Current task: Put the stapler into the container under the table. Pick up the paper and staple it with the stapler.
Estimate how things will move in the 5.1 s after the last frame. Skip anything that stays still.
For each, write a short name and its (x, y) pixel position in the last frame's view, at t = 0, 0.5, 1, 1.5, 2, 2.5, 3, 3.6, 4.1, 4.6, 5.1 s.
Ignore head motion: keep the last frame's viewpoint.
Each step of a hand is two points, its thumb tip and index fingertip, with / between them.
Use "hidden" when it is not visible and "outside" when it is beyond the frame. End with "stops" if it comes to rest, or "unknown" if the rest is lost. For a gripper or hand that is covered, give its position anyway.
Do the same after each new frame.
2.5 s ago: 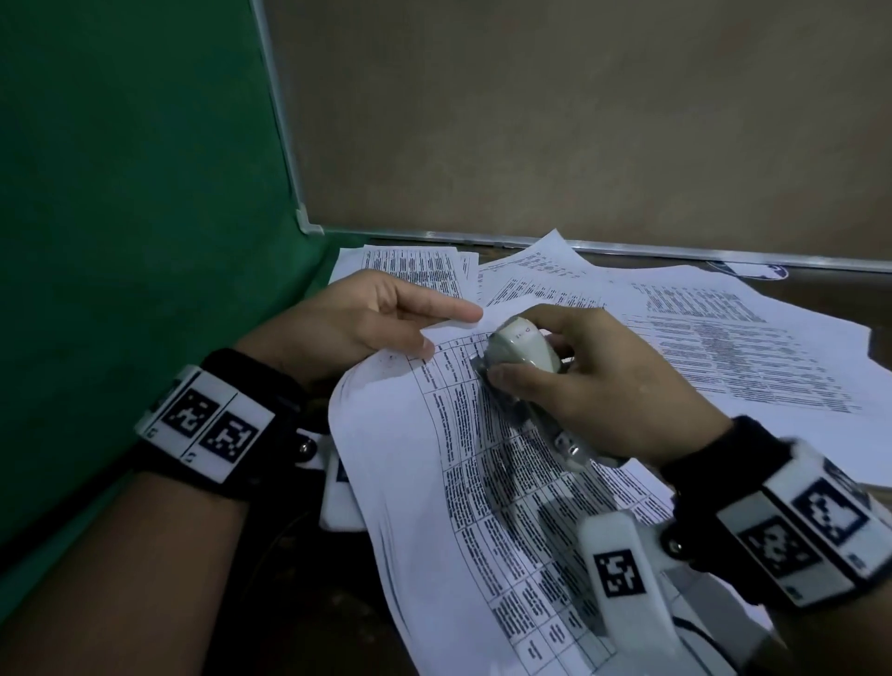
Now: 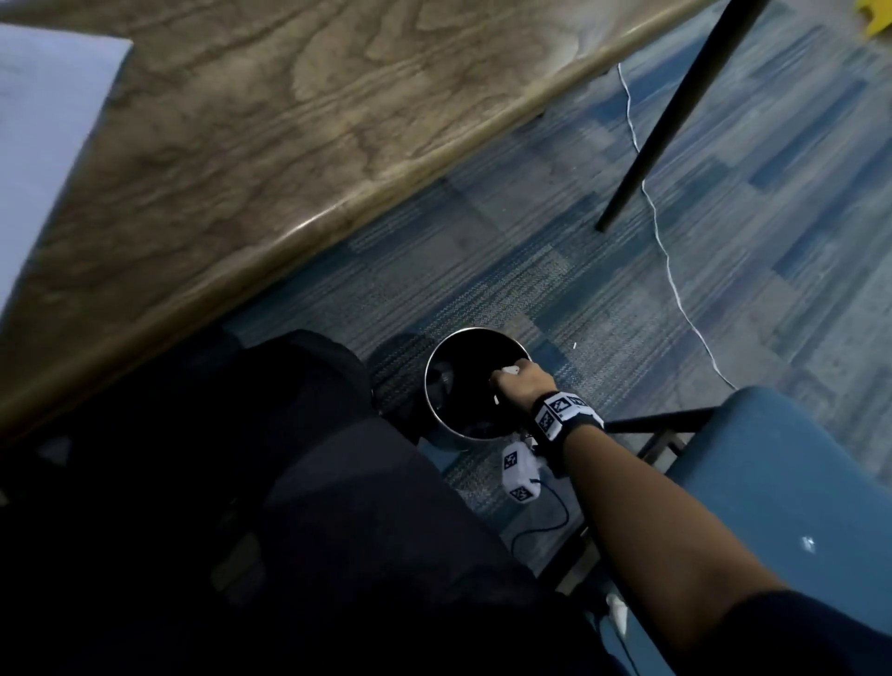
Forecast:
pale green stapler: (509, 374) (402, 346) hidden outside outside outside outside outside outside outside outside
right hand: (493, 372)/(515, 361) (378, 371)/(394, 357) unknown

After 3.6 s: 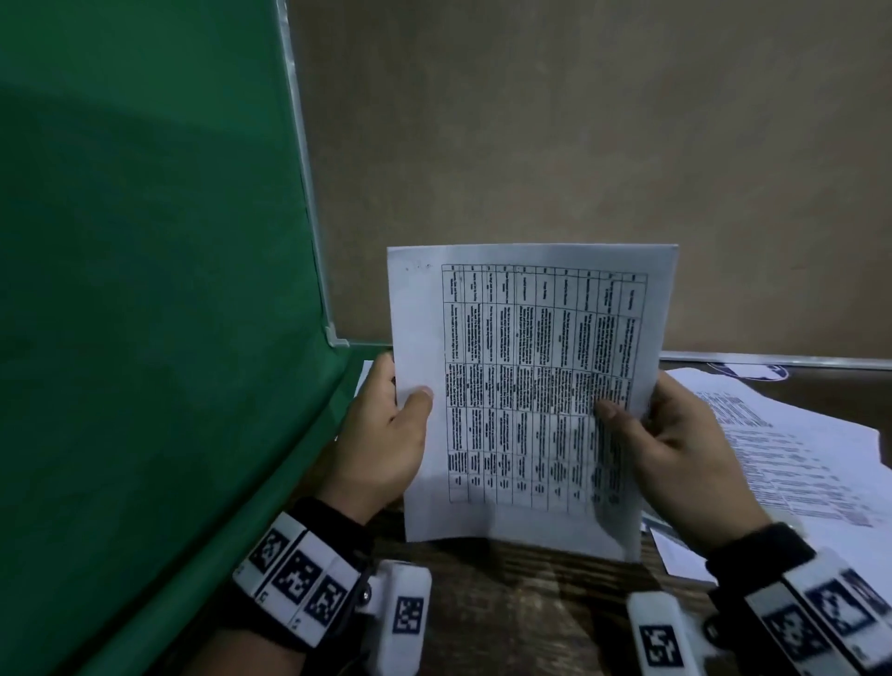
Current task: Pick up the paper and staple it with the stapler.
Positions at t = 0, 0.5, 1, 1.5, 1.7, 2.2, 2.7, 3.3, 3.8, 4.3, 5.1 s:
pale green stapler: (783, 521) (738, 517) (704, 514) (678, 512) (664, 496) (559, 286) (542, 300) (547, 308) (615, 282) (645, 418) (691, 423)
bundle of printed sheets: (530, 390) (513, 490) (534, 476) (506, 492) (503, 489) (494, 496) (521, 487) (529, 545) (526, 532) (437, 413) (446, 408)
left hand: (429, 375)/(433, 355) (377, 360)/(384, 360) (362, 350)/(389, 368) (428, 431)/(434, 420) (427, 434)/(430, 424) (456, 440)/(463, 429) (472, 441)/(487, 408) (496, 454)/(506, 415) (477, 505)/(481, 454) (398, 402)/(376, 406) (499, 453)/(490, 409)
right hand: (599, 402)/(591, 383) (583, 444)/(572, 444) (606, 437)/(592, 427) (674, 513)/(704, 490) (692, 504)/(701, 500) (549, 269)/(536, 268) (525, 291)/(511, 282) (518, 281)/(516, 315) (587, 260)/(591, 261) (639, 374)/(625, 404) (691, 378)/(675, 403)

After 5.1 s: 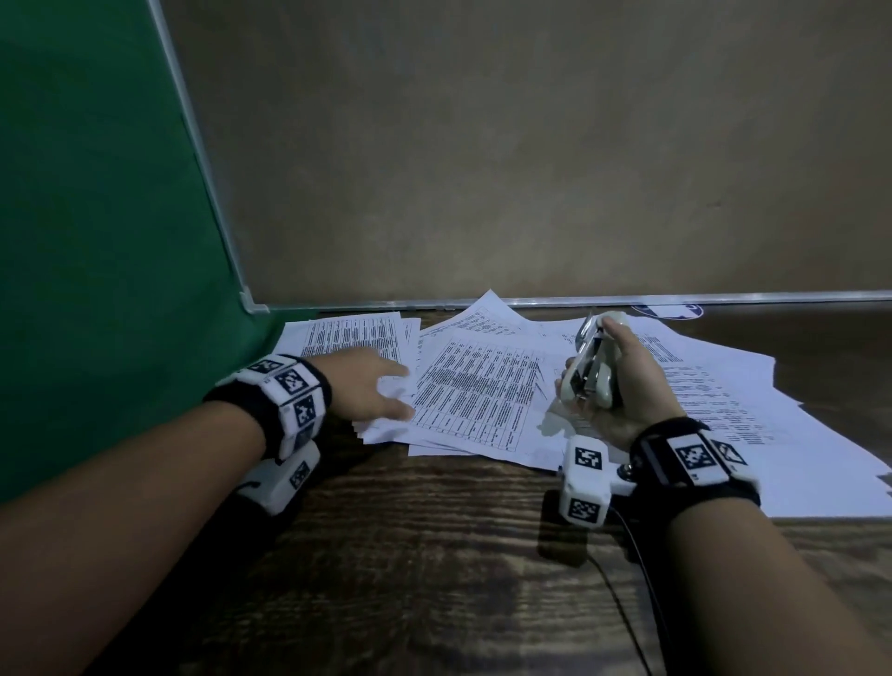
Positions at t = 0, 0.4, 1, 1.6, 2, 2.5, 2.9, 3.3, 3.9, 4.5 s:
pale green stapler: (594, 362) (674, 384) (652, 387) (543, 407) (547, 406) (570, 351) (482, 404) (468, 420) stops
bundle of printed sheets: (474, 393) (512, 409) (517, 595) outside hidden hidden (252, 512) (283, 528) (301, 535) (300, 544)
left hand: (414, 409)/(409, 366) (503, 478)/(513, 421) (467, 555)/(475, 534) outside outside (375, 405)/(393, 351) (410, 415)/(422, 379) (407, 441)/(423, 403) (412, 440)/(430, 404) (414, 449)/(433, 413)
right hand: (598, 318)/(582, 343) (689, 329)/(658, 364) (667, 334)/(637, 373) (528, 359)/(517, 399) (530, 352)/(511, 387) (565, 302)/(549, 310) (458, 394)/(461, 377) (442, 437)/(437, 402) (443, 431)/(440, 386) (440, 437)/(439, 395)

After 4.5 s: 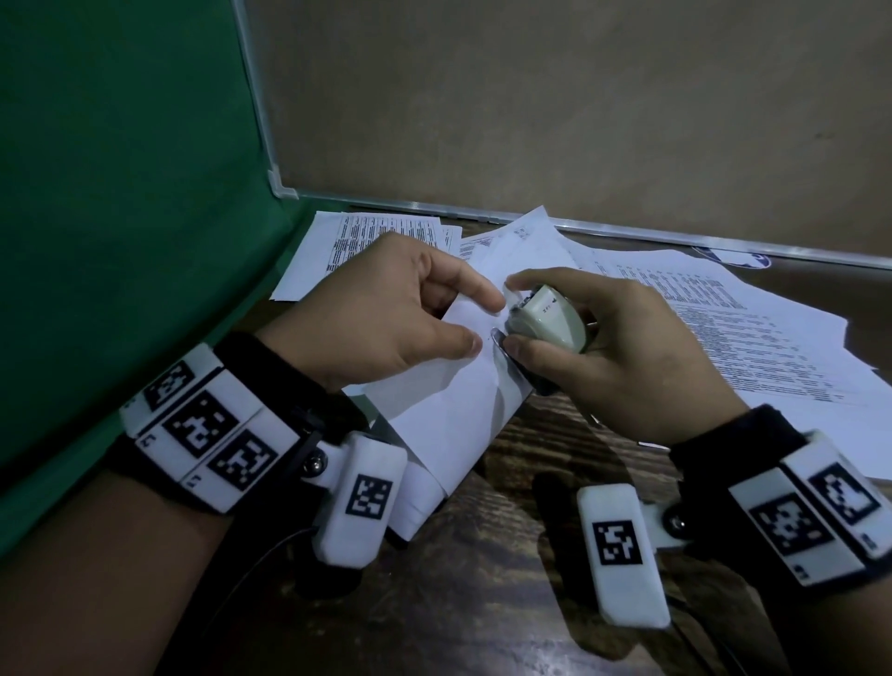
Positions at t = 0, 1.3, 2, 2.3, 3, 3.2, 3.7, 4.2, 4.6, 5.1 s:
pale green stapler: (546, 328) (546, 331) (540, 322) (542, 321) (537, 312) (588, 278) (608, 267) (633, 253) (604, 278) (533, 326)
bundle of printed sheets: (449, 390) (440, 383) (441, 389) (447, 390) (444, 379) (457, 336) (390, 279) (325, 225) (459, 349) (501, 402)
left hand: (477, 346)/(503, 311) (475, 333)/(503, 296) (479, 339)/(503, 300) (496, 344)/(514, 300) (450, 315)/(463, 293) (412, 267)/(465, 256) unknown
right hand: (510, 336)/(510, 292) (503, 340)/(501, 266) (502, 329)/(504, 257) (510, 335)/(508, 257) (508, 340)/(496, 237) (549, 292)/(560, 198) unknown

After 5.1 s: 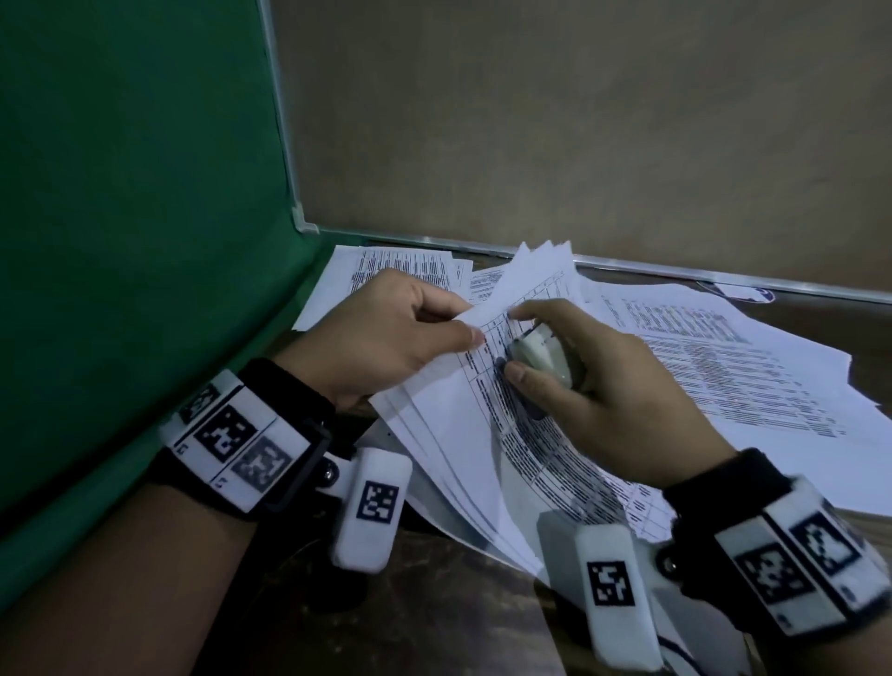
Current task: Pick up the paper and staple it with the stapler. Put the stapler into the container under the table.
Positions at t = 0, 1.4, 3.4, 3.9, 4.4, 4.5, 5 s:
pale green stapler: (538, 362) (534, 361) outside outside (479, 511) (544, 400) (767, 425)
bundle of printed sheets: (509, 432) (508, 450) hidden hidden (420, 385) (457, 383) (486, 302)
left hand: (479, 335)/(490, 339) (478, 356)/(472, 362) unknown
right hand: (509, 364)/(510, 322) (487, 362)/(521, 354) outside outside (458, 429)/(461, 404) (509, 361)/(517, 350) (590, 428)/(595, 309)

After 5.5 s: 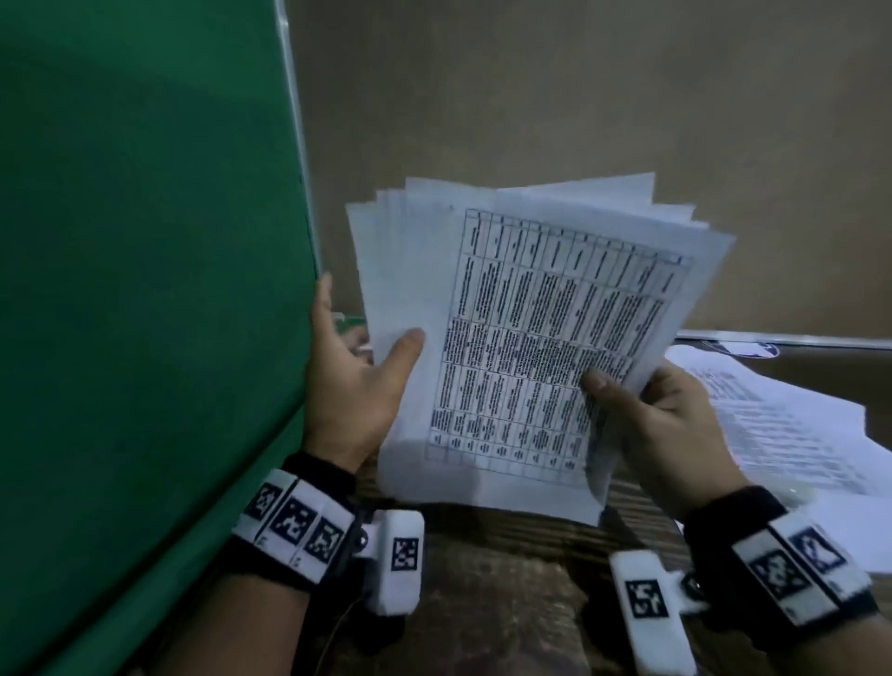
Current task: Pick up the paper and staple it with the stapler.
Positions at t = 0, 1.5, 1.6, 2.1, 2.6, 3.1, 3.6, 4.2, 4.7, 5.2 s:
pale green stapler: (783, 495) (783, 495) (783, 495) (682, 451) (631, 275) (635, 281) (627, 262) (632, 267) (676, 254) (632, 427)
bundle of printed sheets: (523, 348) (541, 382) (530, 390) (493, 425) (514, 455) (552, 480) (550, 491) (549, 499) (551, 481) (439, 418)
left hand: (415, 329)/(336, 273) (440, 371)/(443, 352) (438, 378)/(440, 361) (430, 393)/(433, 378) (464, 410)/(479, 347) (500, 426)/(518, 367) (507, 437)/(533, 380) (511, 438)/(536, 380) (491, 428)/(511, 399) (399, 437)/(385, 393)
right hand: (592, 377)/(583, 370) (614, 379)/(605, 371) (614, 382)/(619, 377) (690, 469)/(715, 463) (618, 258)/(628, 239) (620, 262)/(634, 247) (614, 232)/(622, 238) (638, 234)/(636, 244) (695, 207)/(676, 229) (641, 375)/(611, 402)

